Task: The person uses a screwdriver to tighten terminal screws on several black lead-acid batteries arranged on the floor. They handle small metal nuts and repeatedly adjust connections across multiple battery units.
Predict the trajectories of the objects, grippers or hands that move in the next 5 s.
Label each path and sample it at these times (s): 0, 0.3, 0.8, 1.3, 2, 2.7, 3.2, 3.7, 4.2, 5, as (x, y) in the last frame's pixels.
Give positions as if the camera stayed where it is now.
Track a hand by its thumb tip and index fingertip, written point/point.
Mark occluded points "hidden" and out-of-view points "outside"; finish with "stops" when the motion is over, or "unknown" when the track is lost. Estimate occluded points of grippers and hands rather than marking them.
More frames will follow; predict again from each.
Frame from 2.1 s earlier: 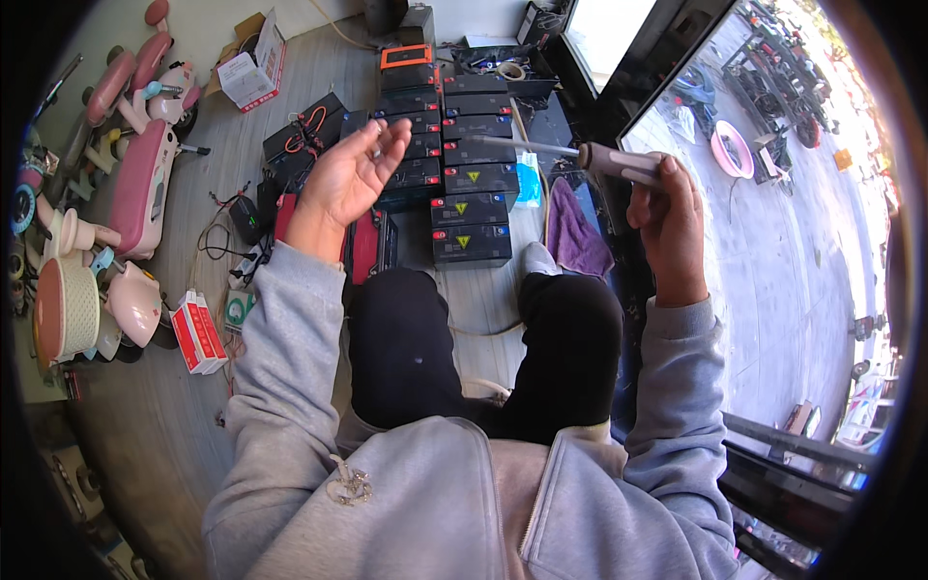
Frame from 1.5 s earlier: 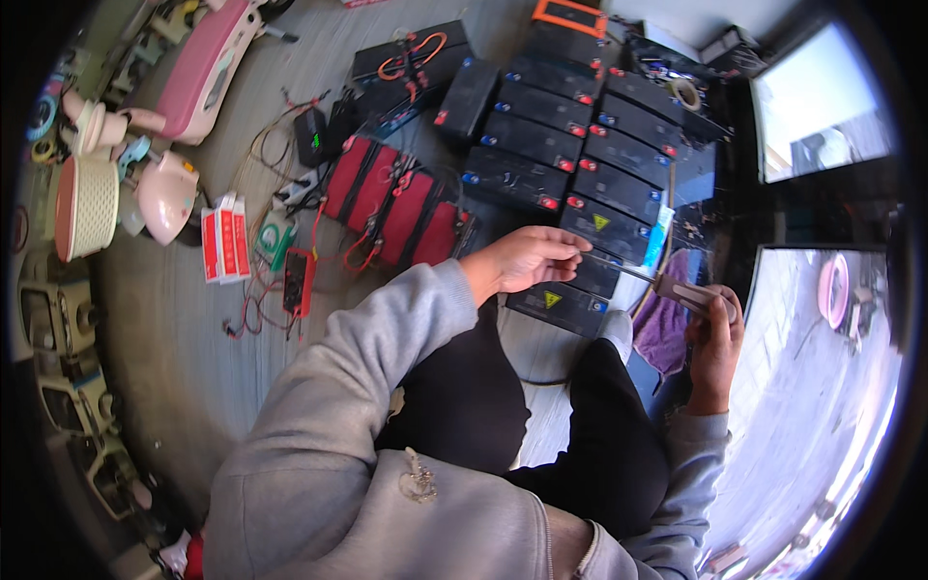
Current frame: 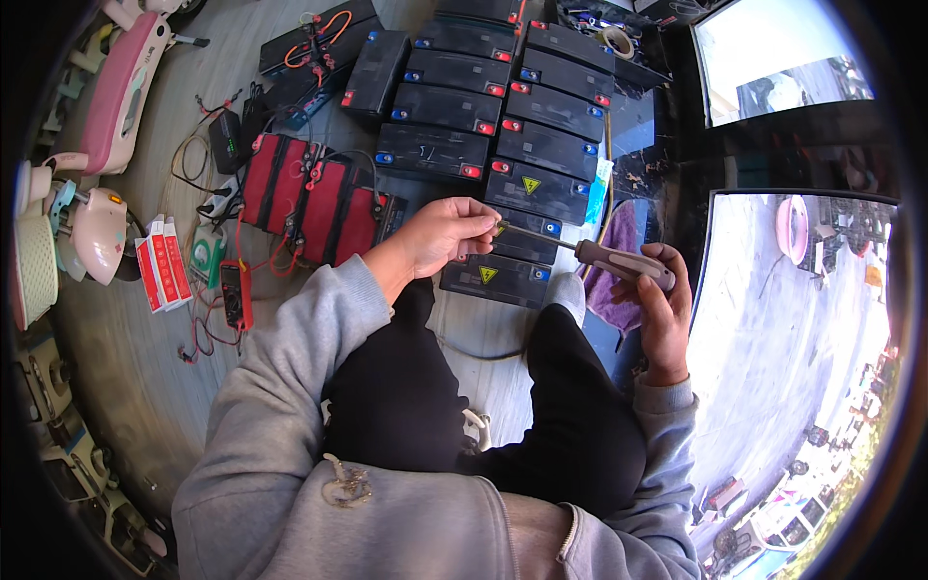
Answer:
brown-handled screwdriver: (594, 254) (600, 258) (603, 245) (583, 237) (587, 229) stops
small metal terminal screw: (500, 223) (516, 241) (555, 227) stops
small metal screw with washer: hidden hidden hidden hidden (364, 212) (421, 350) (427, 360) (431, 363) (435, 367) hidden
left hand: (492, 219)/(498, 219) (511, 239)/(515, 238) (541, 246)/(552, 224) (540, 249)/(547, 226) (335, 194)/(374, 169) (396, 349)/(433, 314) (402, 359)/(445, 329) (408, 364)/(454, 333) (413, 365)/(457, 338) unknown
right hand: (645, 270)/(647, 251) (638, 272)/(651, 250) (617, 269)/(624, 244) (604, 259)/(597, 235) (587, 234)/(608, 219) (582, 234)/(608, 214) (596, 232)/(618, 202) (591, 234)/(608, 211) (575, 241)/(593, 210) (589, 238)/(608, 213)

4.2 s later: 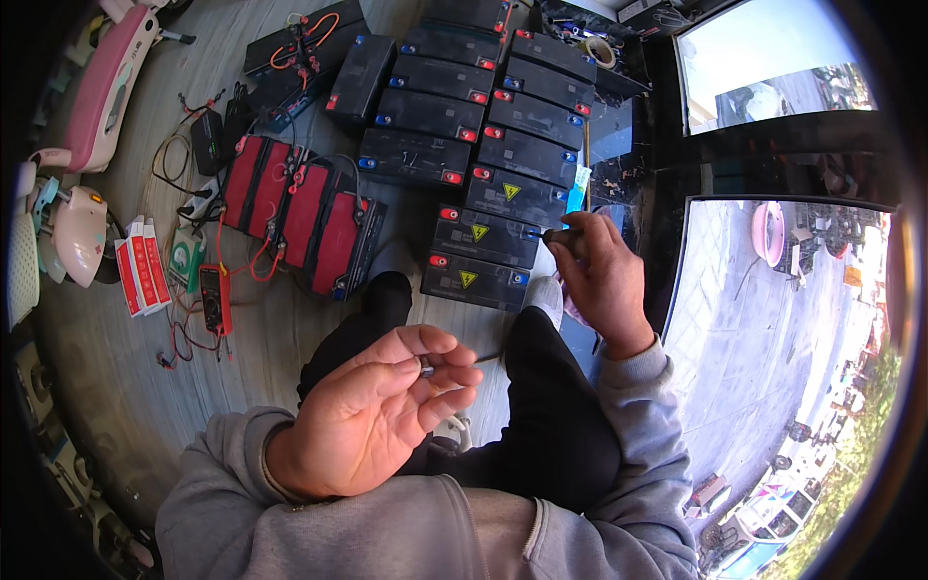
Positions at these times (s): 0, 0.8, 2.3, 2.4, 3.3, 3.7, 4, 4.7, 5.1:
small metal screw with washer: (426, 368) hidden (431, 372) (431, 371) (433, 372) (420, 355) (411, 307) (398, 228) (392, 226)
right hand: (555, 246)/(574, 216) (569, 243)/(587, 220) (572, 244)/(592, 213) (576, 243)/(595, 213) (573, 241)/(596, 221) (577, 239)/(600, 230) (571, 242)/(595, 229) (572, 236)/(593, 225) (572, 235)/(594, 221)

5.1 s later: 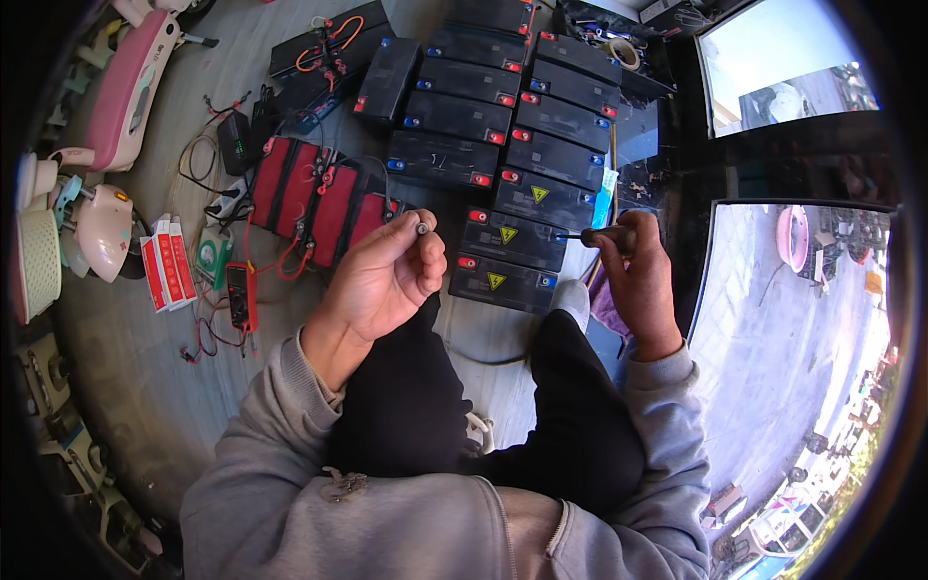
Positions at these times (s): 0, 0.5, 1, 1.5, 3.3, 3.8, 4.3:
small metal screw with washer: (422, 228) (416, 227) (428, 229) (445, 225) (448, 225) hidden hidden
left hand: (407, 214)/(426, 224) (400, 205)/(415, 232) (411, 214)/(425, 225) (430, 225)/(444, 218) (432, 227)/(446, 220) unknown

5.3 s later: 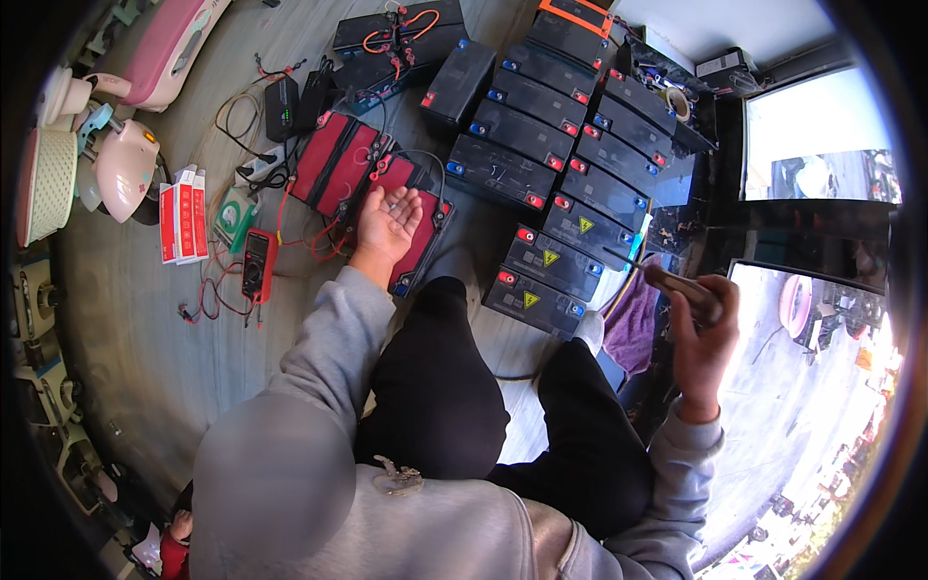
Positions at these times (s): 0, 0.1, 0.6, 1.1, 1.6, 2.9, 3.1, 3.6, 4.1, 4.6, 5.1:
brown-handled screwdriver: (667, 281) (688, 294) (646, 426) (615, 416) (605, 418) (597, 429) (594, 425) (628, 411) (658, 397) (652, 404) (648, 406)
left hand: (380, 188)/(399, 190) (389, 189)/(411, 191) (395, 182)/(417, 186) (394, 178)/(397, 196) (360, 282)/(365, 271) (442, 211)/(441, 197) (379, 206)/(385, 190) (732, 429)/(769, 425) (566, 185)/(594, 170) (415, 193)/(413, 205) (448, 183)/(422, 197)
right hand: (676, 298)/(701, 280) (704, 319)/(732, 299) (669, 474)/(721, 444) (638, 459)/(691, 419) (632, 455)/(679, 413) (604, 469)/(660, 427) (598, 466)/(655, 424) (707, 418)/(713, 359) (745, 405)/(740, 329) (741, 413)/(737, 338) (737, 415)/(732, 340)

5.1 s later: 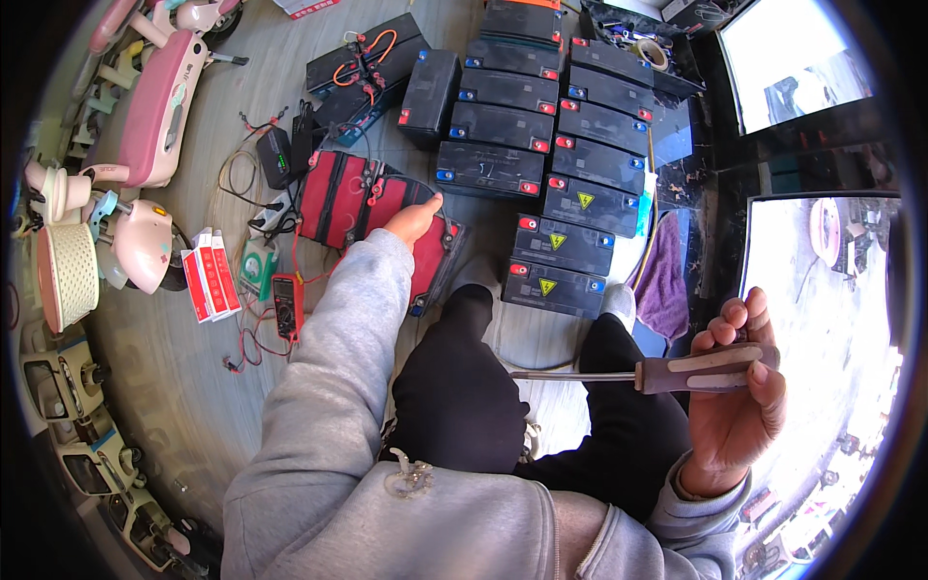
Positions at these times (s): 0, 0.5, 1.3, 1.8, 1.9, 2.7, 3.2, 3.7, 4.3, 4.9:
left hand: (444, 191)/(426, 210) (441, 193)/(424, 213) (433, 189)/(427, 213) (399, 163)/(392, 175) (409, 163)/(399, 174) (396, 178)/(399, 193) (399, 177)/(403, 196) (399, 178)/(400, 202) (412, 188)/(397, 178) (478, 293)/(476, 290)
right hand: (762, 368)/(746, 286) (754, 366)/(736, 285) (754, 366)/(738, 287) (750, 365)/(737, 292) (750, 363)/(737, 291) (742, 360)/(728, 295) (736, 358)/(722, 294) stops

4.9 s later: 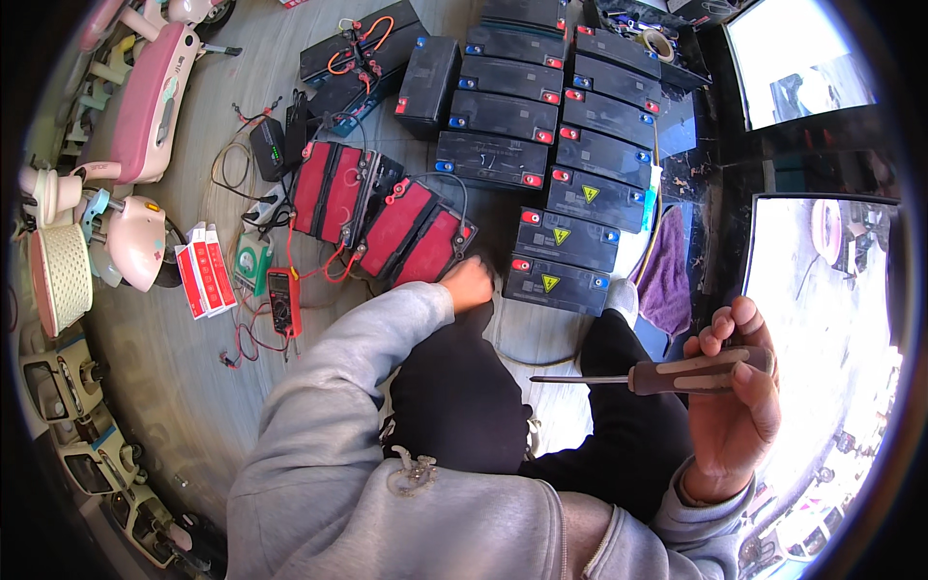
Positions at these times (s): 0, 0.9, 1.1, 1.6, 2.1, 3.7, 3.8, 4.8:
brown-handled screwdriver: (657, 377) (681, 384) (700, 398) (683, 411) (665, 423) (627, 433) (630, 433) (627, 426)
left hand: (477, 287)/(475, 283) (493, 253)/(482, 250) (555, 234)/(561, 266) (540, 353)/(597, 374) (520, 334)/(557, 314) (523, 331)/(548, 339) stops
right hand: (748, 371)/(733, 296) (765, 382)/(758, 317) (710, 414)/(732, 365) (556, 466)/(552, 434) (558, 491)/(569, 501) (551, 485)/(542, 489) (551, 485)/(542, 489) (550, 480)/(537, 479)

